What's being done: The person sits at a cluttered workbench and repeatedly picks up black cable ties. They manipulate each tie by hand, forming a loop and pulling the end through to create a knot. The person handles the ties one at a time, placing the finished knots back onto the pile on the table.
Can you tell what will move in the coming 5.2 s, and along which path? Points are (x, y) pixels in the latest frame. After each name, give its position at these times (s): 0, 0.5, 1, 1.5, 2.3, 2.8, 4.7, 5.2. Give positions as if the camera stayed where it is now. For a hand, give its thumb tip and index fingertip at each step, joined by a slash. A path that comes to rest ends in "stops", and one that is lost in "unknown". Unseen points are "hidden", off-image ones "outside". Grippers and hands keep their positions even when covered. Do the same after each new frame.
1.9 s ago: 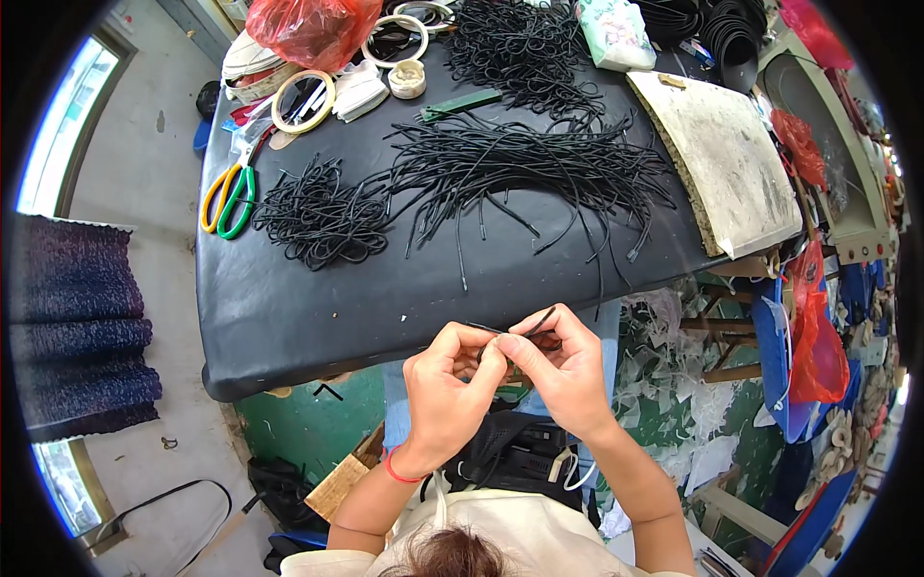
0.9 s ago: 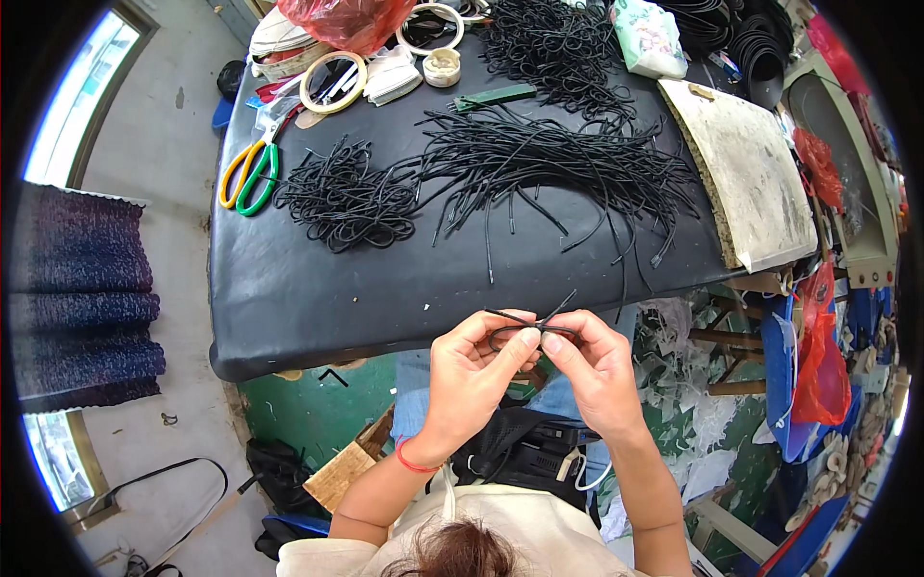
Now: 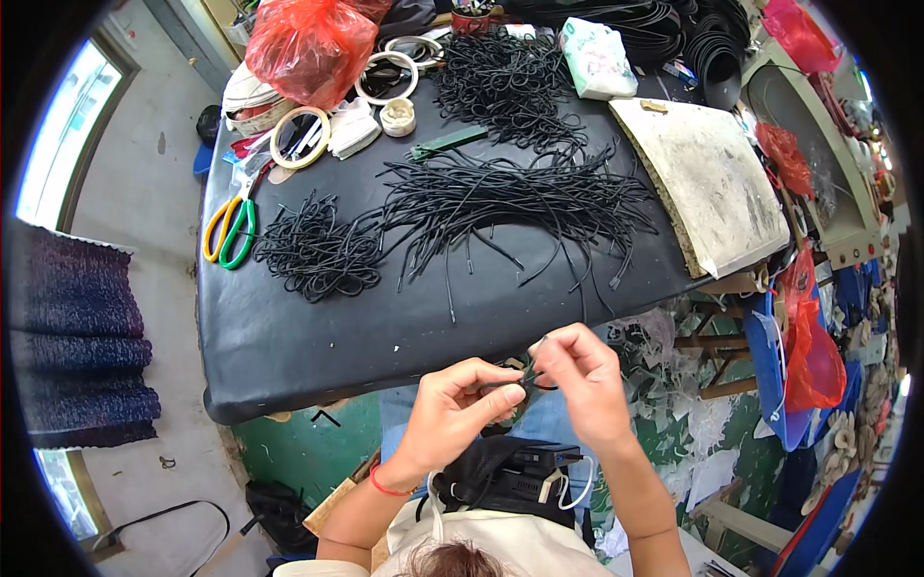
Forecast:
black cord: (527, 378) (482, 357) hidden hidden hidden hidden hidden hidden
black cord: hidden hidden hidden (479, 250) (496, 317) (498, 352) (506, 352) (504, 390)
left hand: (518, 394)/(519, 381) (460, 354)/(458, 351) (417, 244)/(403, 207) (461, 312)/(468, 297) (499, 335)/(512, 327) (483, 341)/(492, 341) (498, 371)/(482, 345) (509, 411)/(508, 390)
right hand: (544, 346)/(540, 360) (495, 350)/(514, 348) (499, 200)/(488, 182) (543, 276)/(512, 244) (527, 349)/(525, 325) (530, 349)/(531, 334) (504, 366)/(516, 362) (510, 363)/(514, 368)

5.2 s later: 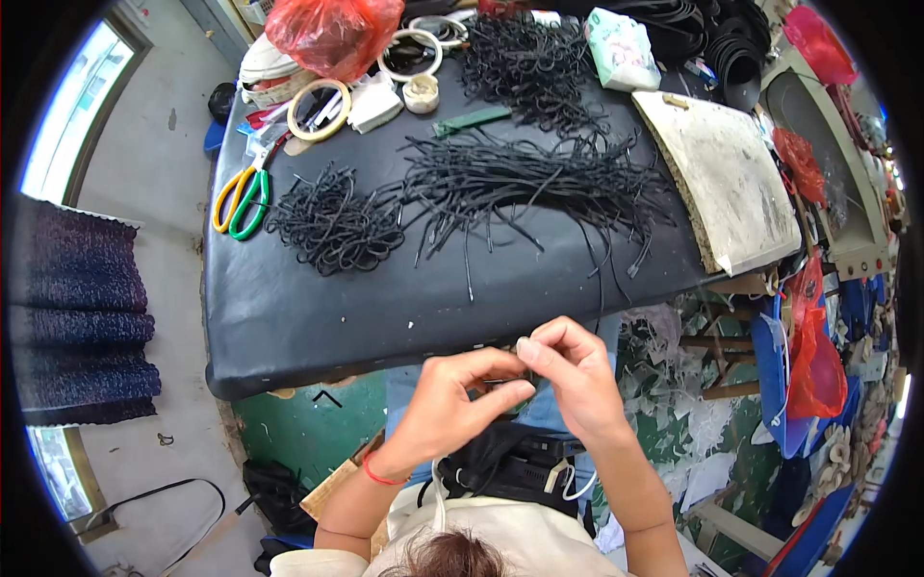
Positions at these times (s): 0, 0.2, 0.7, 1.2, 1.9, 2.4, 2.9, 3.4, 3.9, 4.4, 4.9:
black cord: (520, 372) (537, 369) (518, 390) (539, 364) (537, 375) (542, 353) (523, 331) (534, 369) (520, 327) (532, 327) (516, 332)
left hand: (523, 395)/(523, 373) (530, 393)/(527, 376) (516, 404)/(512, 395) (540, 382)/(539, 363) (535, 381)/(534, 379) (537, 363)/(538, 361) (531, 332)/(538, 316) (538, 365)/(548, 375) (520, 339)/(529, 324) (518, 335)/(525, 322) (504, 339)/(509, 331)
right hand: (528, 345)/(531, 350) (544, 337)/(546, 342) (529, 370)/(535, 385) (545, 341)/(553, 356) (542, 353)/(550, 373) (555, 362)/(549, 359) (547, 355)/(535, 354) (554, 330)/(533, 342) (581, 311)/(565, 297) (556, 309)/(548, 317) (514, 338)/(520, 328)

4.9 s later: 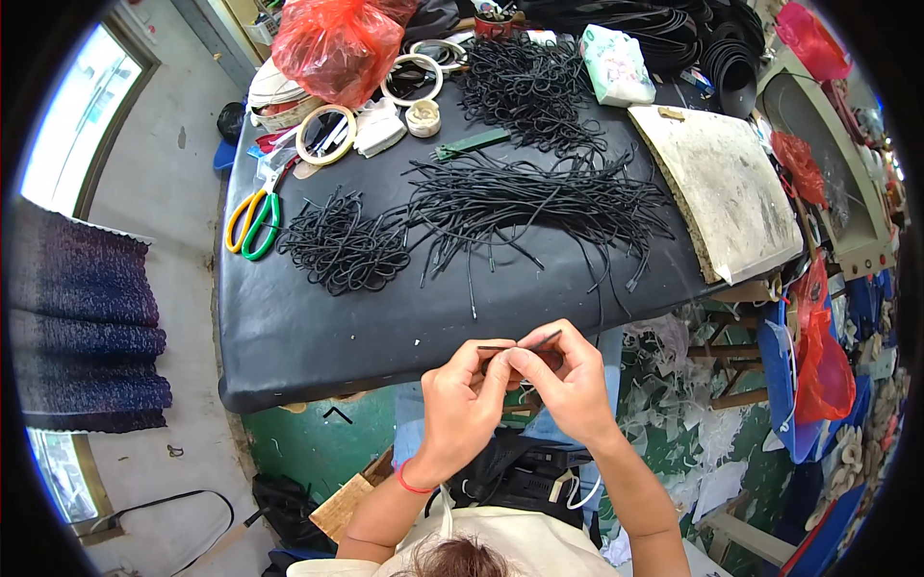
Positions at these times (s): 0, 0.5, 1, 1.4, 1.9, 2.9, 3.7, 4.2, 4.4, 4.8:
black cord: hidden hidden hidden (489, 260) (526, 289) (476, 332) (515, 360) (521, 357) (518, 354) (511, 347)
left hand: (505, 354)/(510, 346) (483, 354)/(505, 341) (366, 271)/(354, 258) (471, 276)/(477, 246) (488, 342)/(500, 339) (466, 317)/(482, 320) (501, 376)/(512, 363) (503, 362)/(509, 347) (503, 361)/(509, 345) (505, 359)/(502, 340)
right hand: (515, 354)/(521, 344) (553, 323)/(528, 338) (550, 261)/(550, 242) (512, 270)/(506, 252) (582, 268)/(584, 252) (537, 344)/(530, 325) (537, 353)/(534, 342) (525, 389)/(514, 369) (527, 383)/(516, 372) (516, 361)/(531, 359)

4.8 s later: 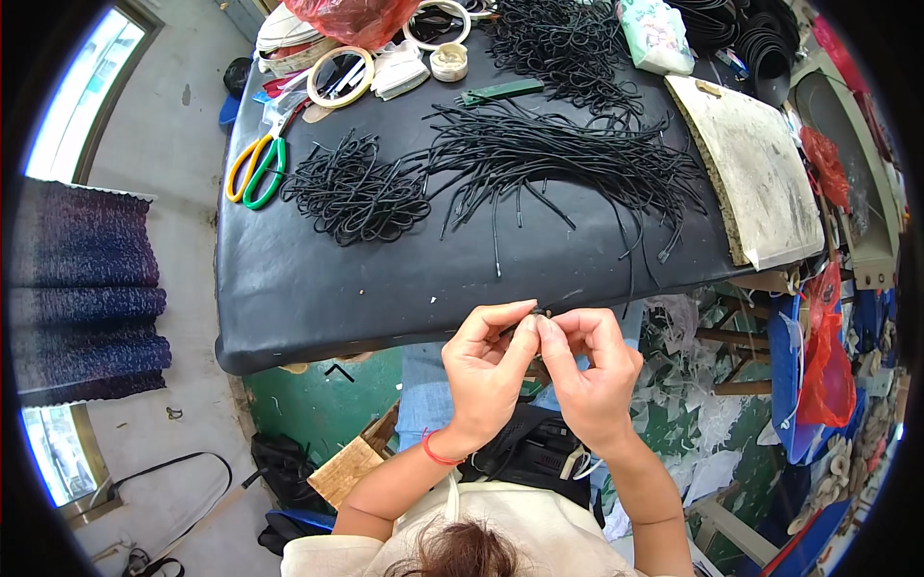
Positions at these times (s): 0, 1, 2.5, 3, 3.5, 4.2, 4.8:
black cord: (539, 312) (562, 338) (566, 356) (555, 339) (565, 334) (547, 321) hidden
left hand: (531, 324)/(529, 303) (554, 351)/(555, 340) (562, 373)/(557, 359) (549, 351)/(553, 345) (551, 341)/(548, 335) (529, 333)/(539, 308) (380, 215)/(354, 195)
right hand: (543, 327)/(559, 326) (593, 289)/(578, 308) (576, 309)/(586, 336) (567, 322)/(568, 336) (571, 297)/(579, 329) (585, 318)/(552, 325) (560, 167)/(563, 155)

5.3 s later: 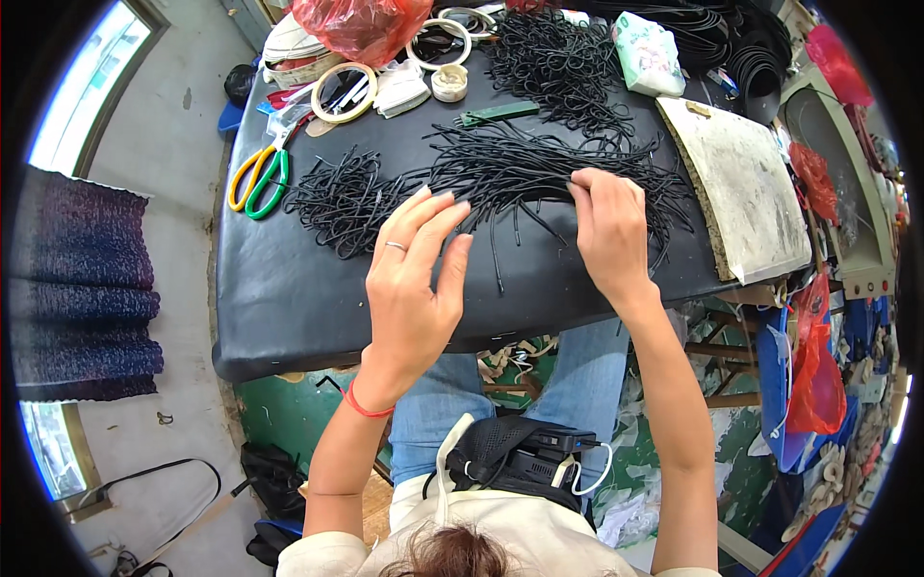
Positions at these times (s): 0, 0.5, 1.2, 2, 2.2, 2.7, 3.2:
black cord: hidden (552, 264) (515, 284) (533, 310) (525, 313) (534, 331) (536, 327)
left hand: (470, 236)/(473, 203) (534, 262)/(538, 254) (512, 294)/(525, 292) (530, 327)/(537, 328) (517, 326)/(522, 327) (515, 342)/(526, 328) (522, 342)/(525, 322)
right hand: (571, 192)/(575, 183) (569, 281)/(574, 258) (548, 312)/(543, 286) (550, 325)/(556, 309) (570, 320)/(574, 303) (550, 342)/(547, 333) (546, 359)/(538, 350)

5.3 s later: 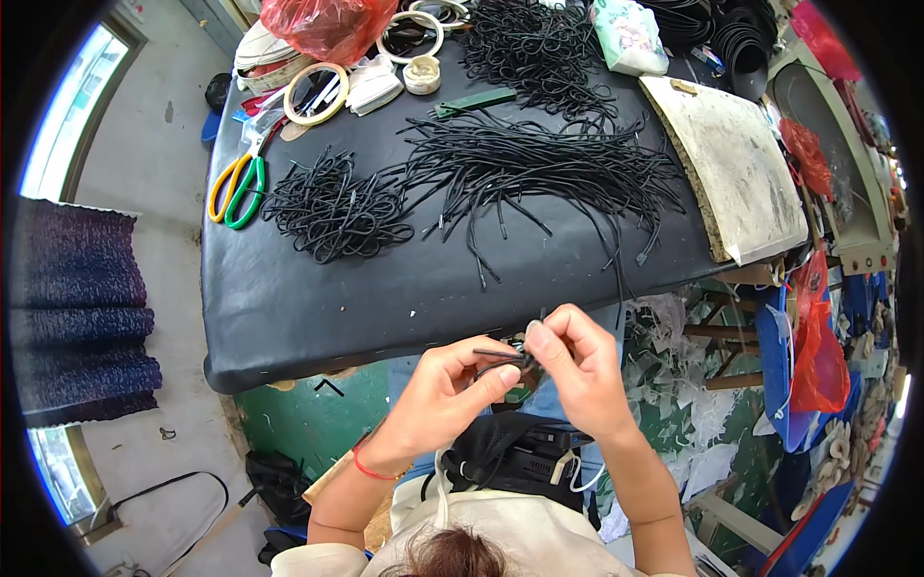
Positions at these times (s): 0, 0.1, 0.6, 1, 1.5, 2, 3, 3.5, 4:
black cord: (523, 356) (529, 356) (524, 336) (515, 327) (507, 322) (524, 319) (531, 337) (456, 288) hidden
left hand: (517, 368)/(524, 364) (521, 376)/(526, 361) (514, 348)/(519, 337) (510, 338)/(513, 341) (502, 322)/(508, 324) (523, 335)/(535, 334) (530, 346)/(535, 336) (461, 295)/(462, 290) (459, 242)/(451, 208)
right hand: (533, 331)/(538, 349) (541, 316)/(548, 342) (542, 334)/(538, 332) (535, 352)/(522, 334) (529, 353)/(512, 330) (540, 313)/(527, 308) (543, 323)/(542, 325) (541, 309)/(538, 306) (540, 211)/(535, 195)

